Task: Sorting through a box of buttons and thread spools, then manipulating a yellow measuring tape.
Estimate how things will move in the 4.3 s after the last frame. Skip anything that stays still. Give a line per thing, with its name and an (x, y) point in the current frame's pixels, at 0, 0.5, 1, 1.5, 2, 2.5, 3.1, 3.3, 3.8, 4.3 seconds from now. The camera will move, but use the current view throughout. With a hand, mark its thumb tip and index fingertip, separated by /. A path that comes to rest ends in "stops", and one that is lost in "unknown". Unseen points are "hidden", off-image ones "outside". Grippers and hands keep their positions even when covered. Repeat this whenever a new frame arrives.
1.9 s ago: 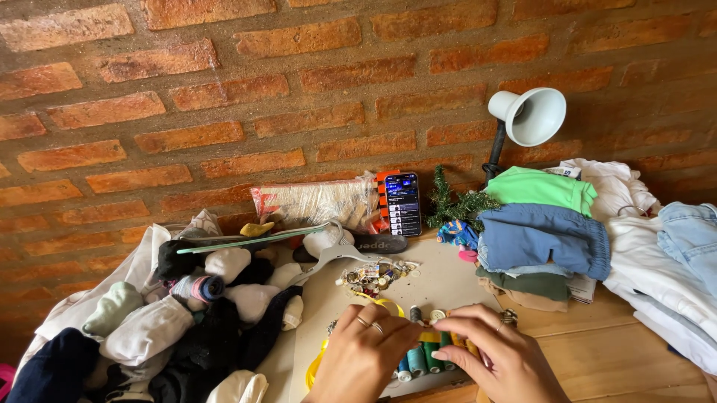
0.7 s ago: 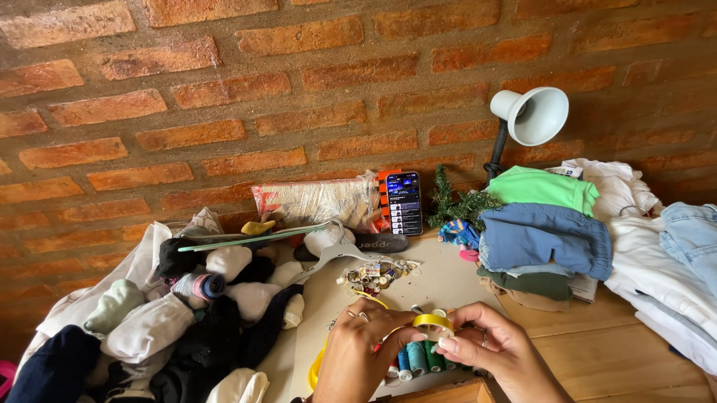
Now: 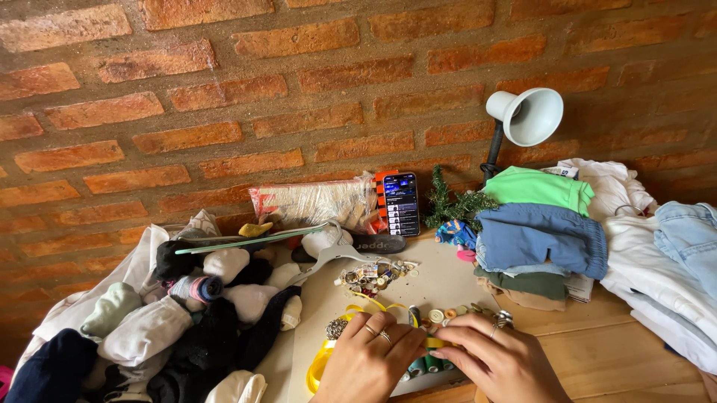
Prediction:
yellow ribbon tape roll: (434, 343) (430, 320) (431, 335) (433, 340) (431, 323) (431, 342) (430, 331) (430, 324) (426, 338) (416, 371)
left hand: (426, 344)/(420, 330) (417, 334)/(417, 312) (412, 335)/(415, 320) (417, 339)/(421, 319) (417, 333)/(418, 315) (412, 342)/(415, 328) (421, 341)/(427, 320) (419, 336)/(421, 320) (412, 345)/(411, 326) (403, 374)/(402, 359)
right hand: (437, 350)/(438, 336) (446, 339)/(444, 327) (437, 350)/(432, 323) (440, 349)/(443, 341) (443, 344)/(447, 331) (435, 352)/(434, 332) (442, 347)/(443, 333) (442, 343)/(442, 332) (431, 356)/(429, 326) (420, 370)/(421, 364)

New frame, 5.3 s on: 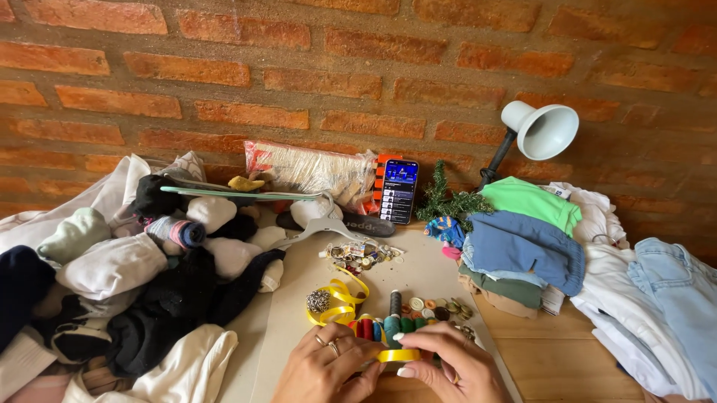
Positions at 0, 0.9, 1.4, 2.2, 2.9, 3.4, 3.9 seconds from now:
yellow ribbon tape roll: (399, 356) (397, 365) (390, 359) (394, 368) (391, 373) (392, 367) (390, 367)
left hand: (383, 362)/(379, 347) (384, 373)/(390, 348) (380, 361)/(377, 346) (383, 371)/(385, 349) (387, 366)/(382, 355) (384, 366)/(387, 346) (394, 382)/(386, 338)
right hand: (404, 366)/(401, 342) (403, 369)/(402, 354) (403, 373)/(400, 353) (402, 370)/(400, 357) (392, 370)/(399, 363) (400, 367)/(408, 357) (403, 371)/(407, 359)

